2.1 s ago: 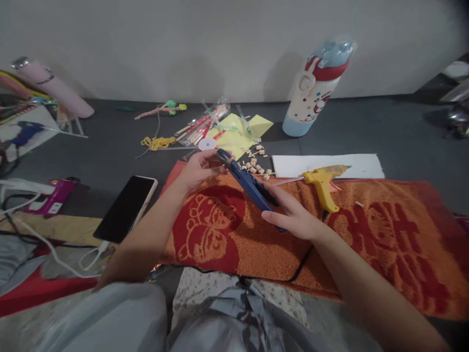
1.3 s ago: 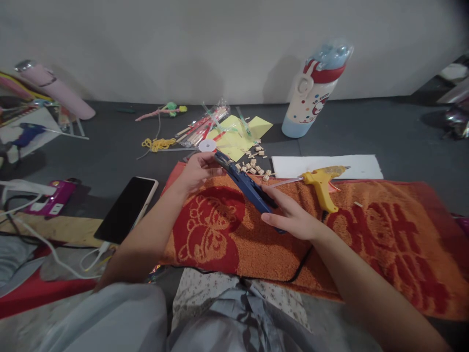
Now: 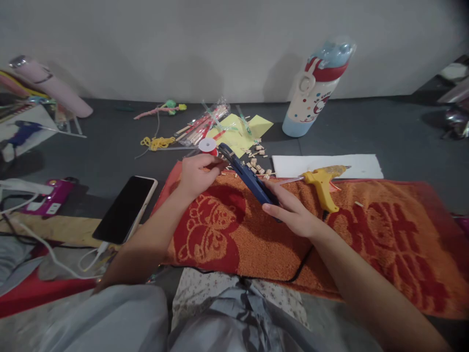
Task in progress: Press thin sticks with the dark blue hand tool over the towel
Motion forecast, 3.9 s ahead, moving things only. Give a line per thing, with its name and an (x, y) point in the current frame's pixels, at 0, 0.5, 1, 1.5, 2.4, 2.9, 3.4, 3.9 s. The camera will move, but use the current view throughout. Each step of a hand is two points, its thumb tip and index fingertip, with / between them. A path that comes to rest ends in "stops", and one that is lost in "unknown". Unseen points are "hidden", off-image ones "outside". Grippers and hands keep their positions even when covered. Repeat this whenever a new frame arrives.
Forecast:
thin dark stick: (221, 162) (222, 161) (222, 163) (222, 164) (220, 164) (227, 157) stops
left hand: (224, 164)/(225, 167) (223, 164)/(226, 167) (223, 166)/(224, 174) (222, 167)/(222, 176) (222, 168)/(222, 176) (229, 163)/(225, 163) (263, 186)/(255, 179) (263, 187)/(253, 183)
right hand: (261, 206)/(254, 178) (261, 204)/(254, 177) (261, 206)/(254, 179) (261, 205)/(253, 182) (261, 205)/(253, 184) (261, 194)/(255, 179) (254, 195)/(246, 180) (253, 195)/(245, 183)

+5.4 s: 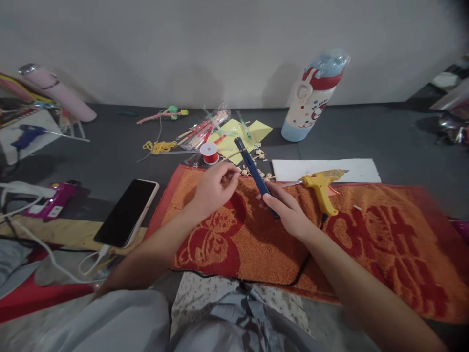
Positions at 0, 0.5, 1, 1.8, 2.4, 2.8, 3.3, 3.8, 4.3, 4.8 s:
dark blue hand tool: (256, 175) (249, 188) (248, 191) (252, 186) stops
thin dark stick: (232, 156) hidden hidden (223, 167) stops
left hand: (238, 175)/(238, 175) (229, 171)/(229, 165) (227, 179)/(226, 168) (223, 170)/(225, 175) (225, 168)/(222, 172) (225, 167)/(221, 172) (225, 167)/(221, 173) (224, 168)/(222, 173) (225, 170)/(225, 175) (225, 169)/(224, 178)
right hand: (261, 195)/(254, 185) (258, 211)/(252, 188) (261, 219)/(252, 192) (259, 213)/(255, 182) (262, 211)/(255, 182) stops

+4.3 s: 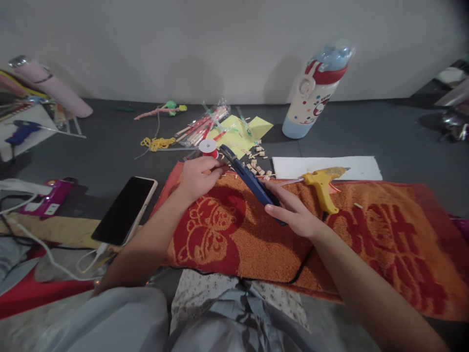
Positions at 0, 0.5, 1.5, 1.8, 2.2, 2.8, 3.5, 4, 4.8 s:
dark blue hand tool: (251, 183) (251, 183) (253, 172) (247, 172) (247, 173) (247, 174) (249, 172) (252, 176) (248, 183)
thin dark stick: (224, 164) (223, 164) (228, 153) (225, 152) (225, 154) (224, 155) (226, 151) (226, 157) (220, 166)
left hand: (224, 167)/(224, 172) (224, 166)/(223, 175) (249, 181)/(241, 185) (266, 190)/(259, 182) (266, 189)/(255, 187) (265, 189)/(255, 185) (261, 185)/(255, 183) (228, 162)/(225, 160) (217, 167)/(219, 176)
right hand: (263, 206)/(255, 180) (263, 207)/(255, 181) (261, 195)/(253, 177) (256, 200)/(246, 181) (255, 199)/(245, 183) (253, 197)/(244, 186) (256, 195)/(247, 180) (260, 198)/(255, 178) (257, 210)/(254, 180)

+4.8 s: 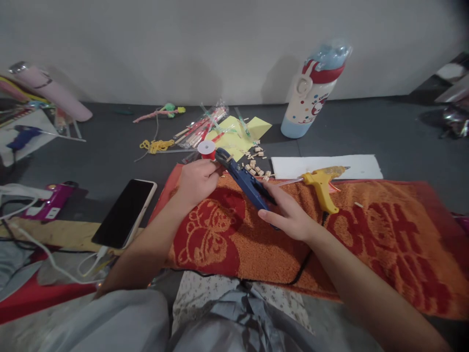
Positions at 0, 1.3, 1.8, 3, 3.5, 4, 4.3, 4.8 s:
thin dark stick: (218, 167) (221, 164) (220, 162) (223, 157) stops
left hand: (215, 169)/(217, 178) (219, 167)/(221, 172) (220, 165)/(220, 171) (221, 158)/(221, 162) (223, 160)/(222, 161) (219, 166)/(223, 165) (223, 163)/(222, 164) (223, 162)/(222, 171)
right hand: (256, 211)/(252, 181) (259, 207)/(252, 180) (261, 203)/(252, 182) (259, 198)/(252, 183) (260, 200)/(250, 181) (257, 203)/(249, 183) (258, 198)/(251, 182) (260, 199)/(251, 182)

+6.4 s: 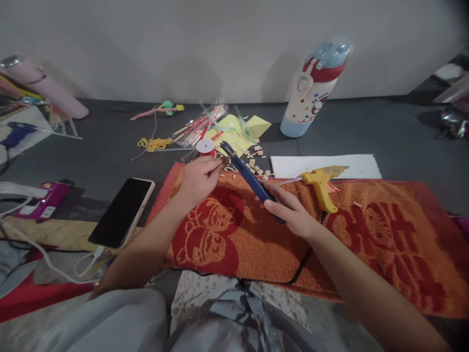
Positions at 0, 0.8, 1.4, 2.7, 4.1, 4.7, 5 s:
dark blue hand tool: (252, 180) (253, 172) (245, 172) (248, 172) (247, 181) (245, 186) (244, 187)
left hand: (224, 164)/(224, 173) (232, 168)/(223, 174) (261, 193)/(257, 182) (259, 181)/(248, 177) (224, 163)/(219, 176) (223, 167)/(225, 162) (221, 168)/(222, 163)
right hand: (263, 200)/(253, 181) (261, 196)/(257, 177) (255, 202)/(249, 176) (257, 192)/(246, 191) (255, 208)/(251, 180) (259, 212)/(248, 190) (259, 214)/(248, 191)

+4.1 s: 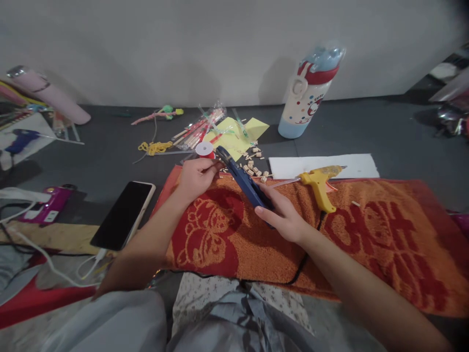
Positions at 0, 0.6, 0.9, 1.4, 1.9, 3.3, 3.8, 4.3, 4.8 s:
left hand: (223, 165)/(218, 178) (221, 169)/(223, 164) (219, 170)/(221, 165) (222, 166)/(220, 170) (224, 169)/(218, 179) (224, 166)/(222, 169) (224, 167)/(224, 170) (224, 167)/(224, 174) (225, 166)/(223, 176)
right hand: (253, 209)/(250, 181) (257, 212)/(247, 191) (257, 214)/(247, 192) (255, 211)/(250, 181) stops

